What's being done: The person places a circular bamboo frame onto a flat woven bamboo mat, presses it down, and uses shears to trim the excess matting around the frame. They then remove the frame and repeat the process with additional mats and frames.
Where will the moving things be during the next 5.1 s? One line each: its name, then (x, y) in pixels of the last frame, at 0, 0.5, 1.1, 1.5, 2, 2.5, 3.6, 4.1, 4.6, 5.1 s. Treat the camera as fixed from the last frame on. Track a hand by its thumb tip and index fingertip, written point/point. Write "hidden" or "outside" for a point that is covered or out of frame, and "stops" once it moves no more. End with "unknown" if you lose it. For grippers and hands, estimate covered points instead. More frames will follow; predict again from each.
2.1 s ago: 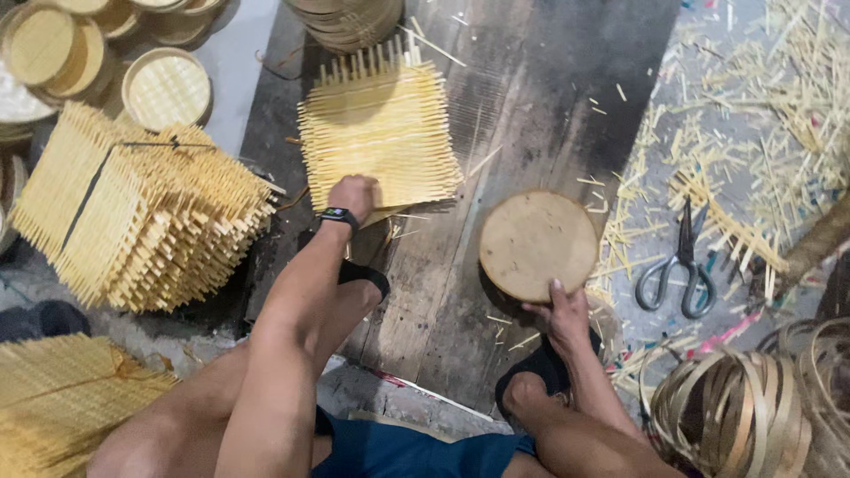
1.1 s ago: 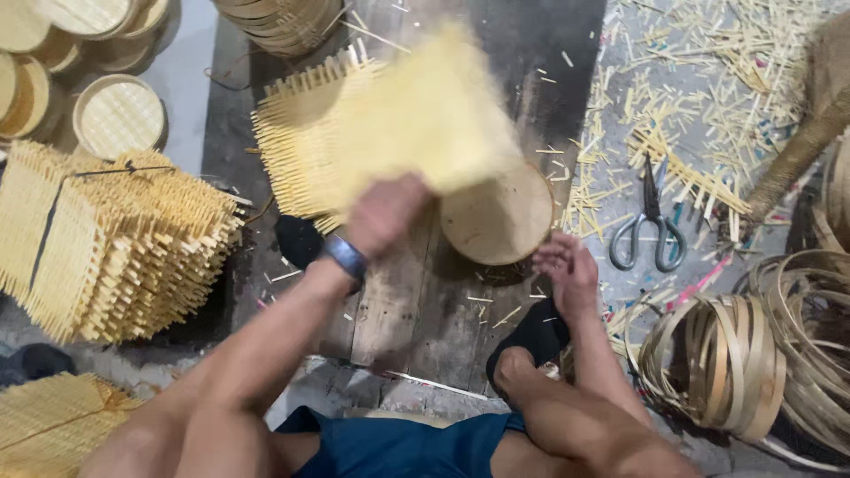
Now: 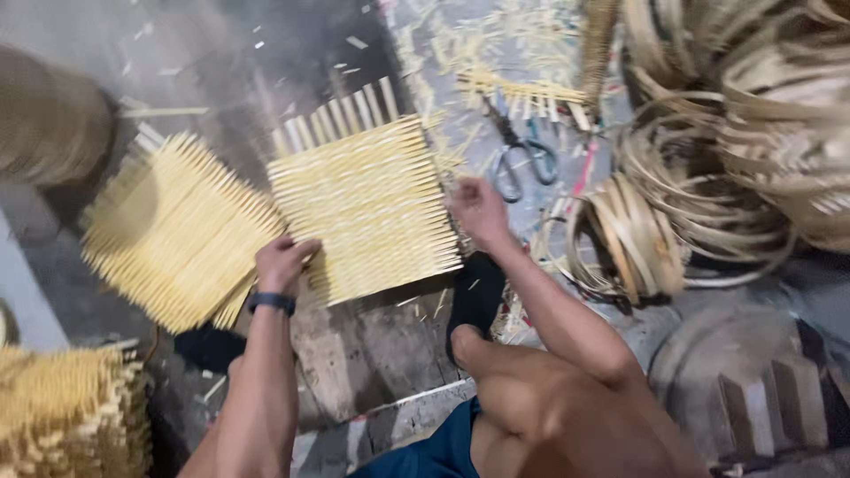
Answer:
thin bamboo hoop: hidden hidden (666, 142) (591, 105) (502, 156) (418, 313) (390, 258) (380, 234) (375, 241) (354, 231)
left hand: (317, 245)/(308, 242) (294, 231)/(258, 228) (278, 234)/(247, 226) (319, 199)/(284, 174) (419, 227)/(400, 186) (345, 171)/(378, 241) (326, 202)/(323, 232) (286, 204)/(304, 228) (286, 213)/(300, 241) (253, 217)/(276, 234)
right hand: (449, 203)/(460, 185) (651, 200)/(704, 157) (645, 188)/(656, 185) (586, 139)/(586, 130) (516, 155)/(499, 121) (365, 249)/(360, 236) (436, 179)/(465, 212) (449, 171)/(447, 200) (445, 174)/(429, 195) (429, 196)/(429, 194)

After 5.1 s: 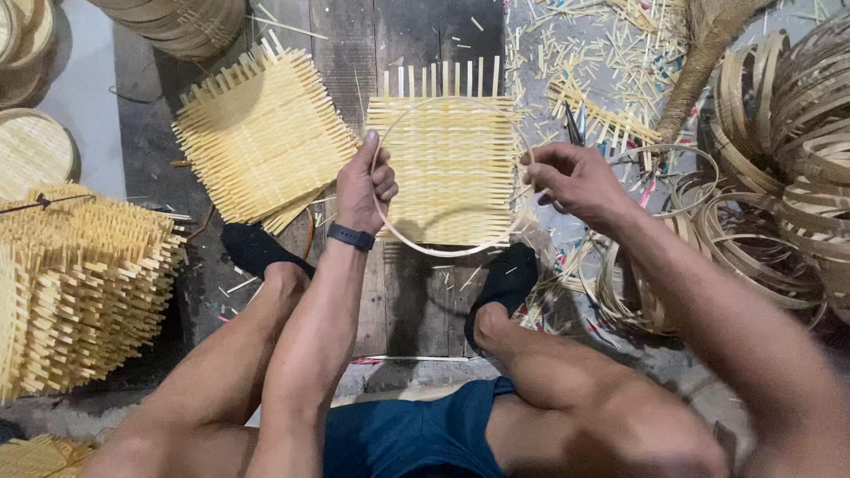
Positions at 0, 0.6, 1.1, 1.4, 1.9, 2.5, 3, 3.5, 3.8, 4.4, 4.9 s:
woven bamboo mat: (442, 169) (442, 169) (442, 169) (442, 169) (442, 169) (449, 163) (460, 169) (455, 180) (454, 188) (446, 195) (456, 194)
thin bamboo hoop: (452, 177) (444, 175) (444, 177) (444, 179) (447, 183) (454, 176) (455, 173) (455, 182) (454, 189) (446, 196) (456, 195)
left hand: (367, 137)/(380, 159) (388, 174)/(381, 164) (388, 176)/(381, 169) (388, 177)/(381, 170) (392, 185)/(385, 180) (446, 131)/(442, 118) (442, 123)/(439, 125) (445, 124)/(446, 131) (448, 129)/(434, 146) (444, 132)/(432, 141) (405, 164)/(406, 176)
right hand: (534, 162)/(528, 164) (498, 173)/(505, 166) (496, 173)/(503, 167) (498, 176)/(504, 173) (500, 179)/(505, 177) (419, 234)/(428, 191) (427, 240)/(425, 198) (473, 132)/(472, 122) (478, 134)/(475, 140) (463, 128)/(463, 131) (414, 135)/(431, 143)

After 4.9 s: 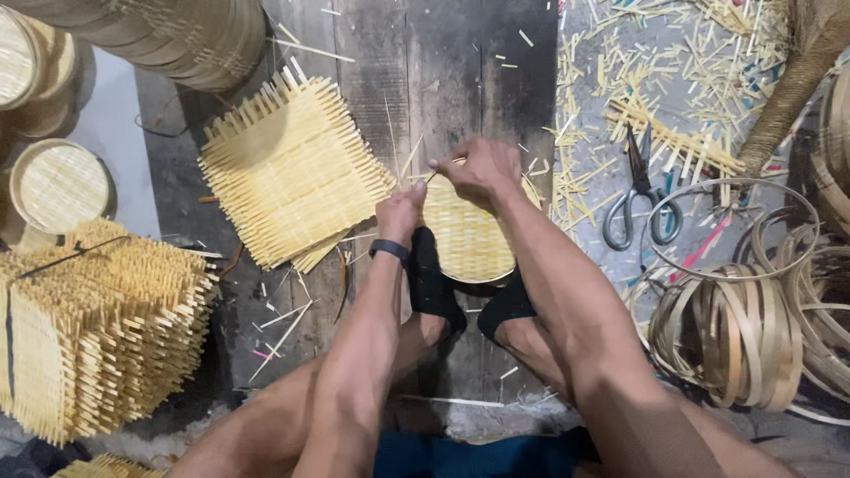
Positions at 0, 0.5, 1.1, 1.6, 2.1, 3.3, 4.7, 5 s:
round wooden mold with handle: hidden hidden (476, 236) (487, 207) (492, 218) (505, 209) (501, 216) (502, 215)
woven bamboo mat: (478, 223) (478, 189) (477, 234) (493, 206) (492, 218) (501, 211) stops
thin bamboo hoop: (478, 223) (478, 189) (477, 233) (491, 206) (492, 218) (500, 211) stops
large metal shears: (641, 193) (641, 193) (641, 193) (641, 193) (641, 193) (593, 252) (580, 196) (583, 199)
left hand: (423, 183)/(425, 193) (456, 176)/(445, 156) (464, 296)/(471, 288) (408, 245)/(407, 239) (473, 254)/(462, 225) (520, 230)/(519, 205) (490, 245)/(515, 231) (525, 240)/(477, 188)
right hand: (428, 166)/(450, 167) (646, 160)/(654, 157) (469, 253)/(501, 189) (474, 219)/(506, 169) (537, 204)/(568, 169) (577, 260)/(608, 251) (579, 214)/(607, 195) (597, 228)/(617, 206)

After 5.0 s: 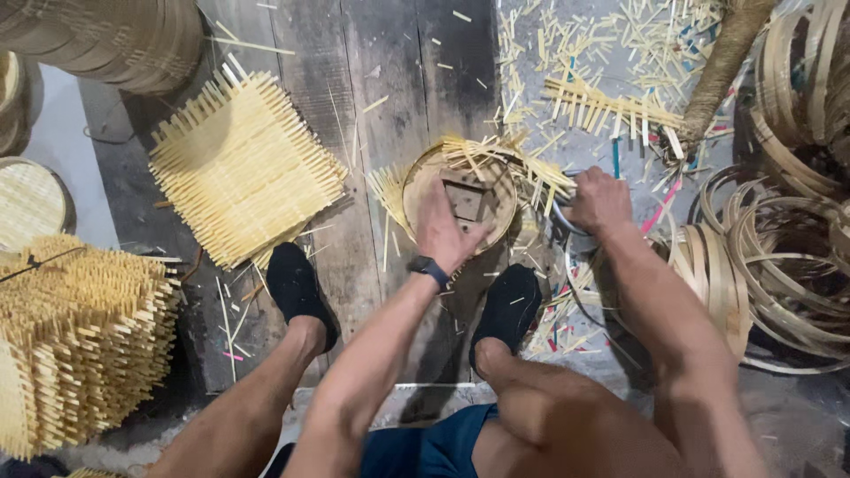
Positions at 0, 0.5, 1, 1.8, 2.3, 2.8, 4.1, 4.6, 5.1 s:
round wooden mold with handle: (461, 199) (454, 203) (450, 206) (451, 202) (449, 207) (449, 207) (436, 208) (442, 212) (450, 221)
woven bamboo mat: (460, 199) (453, 202) (447, 203) (451, 201) (449, 207) (449, 207) (436, 208) (442, 212) (450, 219)
thin bamboo hoop: (460, 199) (453, 202) (449, 204) (451, 201) (449, 207) (449, 207) (436, 208) (442, 212) (450, 219)
large metal shears: (547, 181) (537, 177) (535, 176) (533, 178) (518, 173) (515, 173) (519, 178) (571, 121) (548, 154)
left hand: (486, 222)/(435, 174) (460, 243)/(451, 185) (486, 221)/(454, 183) (458, 242)/(437, 174) (441, 247)/(454, 178) (456, 240)/(442, 174) (457, 246)/(459, 189) (446, 202)/(438, 181) (433, 169)/(428, 165)
right hand: (563, 208)/(582, 186) (547, 197)/(562, 174) (538, 192)/(563, 169) (546, 194)/(565, 181) (528, 195)/(562, 174) (525, 194)/(553, 176) (532, 192)/(545, 198) (558, 143)/(589, 145) (499, 188)/(519, 171)

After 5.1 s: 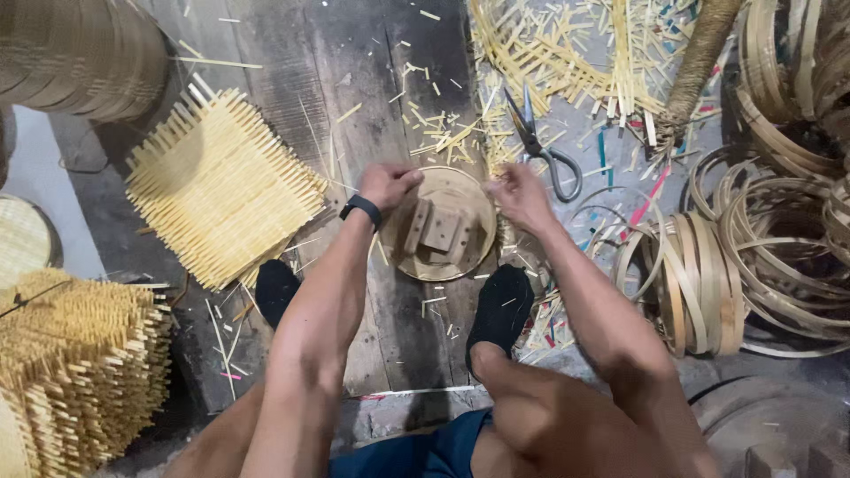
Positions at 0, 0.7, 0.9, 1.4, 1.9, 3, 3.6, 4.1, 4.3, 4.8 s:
round wooden mold with handle: (440, 226) (450, 227) (452, 229) (447, 213) (430, 204) (513, 213) (526, 222) (518, 229) stops
woven bamboo mat: (440, 224) (446, 228) (445, 233) (429, 225) (400, 225) (392, 205) (398, 210) (390, 213) (400, 216) (410, 214)
thin bamboo hoop: (440, 224) (446, 228) (445, 233) (429, 225) (400, 225) (392, 205) (398, 210) (390, 213) (400, 216) (410, 214)
left hand: (418, 175)/(413, 170) (397, 215)/(391, 214) (399, 221)/(393, 217) (417, 250)/(423, 252) (392, 242)/(388, 225) (344, 197)/(351, 190) (363, 232)/(361, 221) (377, 158)/(367, 142) (394, 151)/(392, 161) (371, 178)/(377, 179)
right hand: (488, 188)/(507, 168) (498, 223)/(500, 219) (500, 221)/(502, 222) (486, 241)/(482, 239) (488, 220)/(486, 210) (552, 237)/(530, 207) (559, 243)/(541, 218) (549, 247)/(533, 224) stops

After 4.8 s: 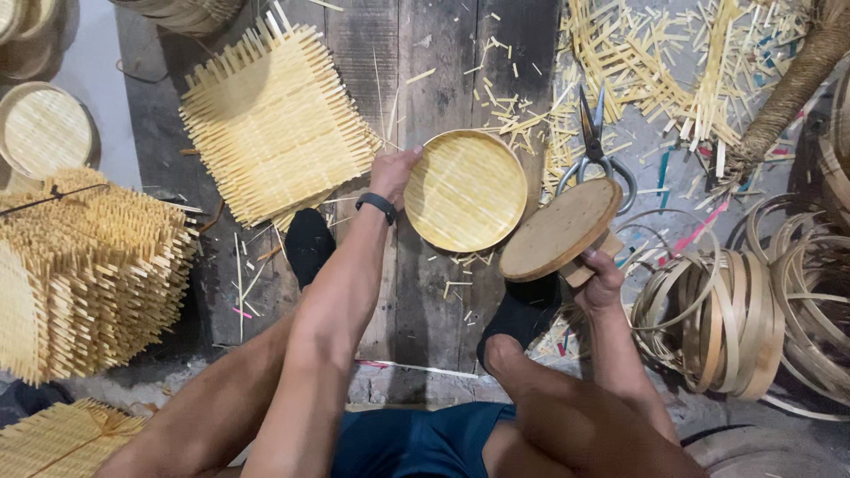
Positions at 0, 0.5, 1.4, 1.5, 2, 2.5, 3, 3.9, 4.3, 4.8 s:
round wooden mold with handle: (560, 230) (566, 229) (558, 239) (561, 242) (520, 205) (483, 181) (477, 183) hidden hidden hidden
woven bamboo mat: (465, 190) (467, 190) outside outside outside stops
thin bamboo hoop: (465, 190) (467, 190) outside outside outside stops
thin bamboo hoop: (657, 270) (657, 270) (657, 270) (657, 270) (657, 270) (657, 270) (657, 270) (657, 270) (654, 266) (694, 149)
woven bamboo mat: (279, 123) (279, 123) (279, 123) (279, 123) (279, 123) (282, 105) (241, 102) (481, 181) (467, 178) (487, 199)
left hand: (419, 150)/(423, 153) (437, 185)/(436, 183) (479, 28)/(485, 32) (474, 16)/(477, 17) (485, 169)/(486, 177) (318, 160)/(303, 123) (254, 136)/(250, 124) (417, 192)/(410, 179) (411, 191)/(390, 167) (449, 165)/(438, 141)
right hand: (591, 253)/(574, 229) (596, 254)/(583, 226) (591, 266)/(573, 245) (592, 266)/(576, 244) (574, 206)/(542, 187) (529, 218)/(519, 219) (561, 213)/(552, 211) (543, 208)/(552, 195) (630, 303)/(640, 299) (663, 274)/(651, 257)

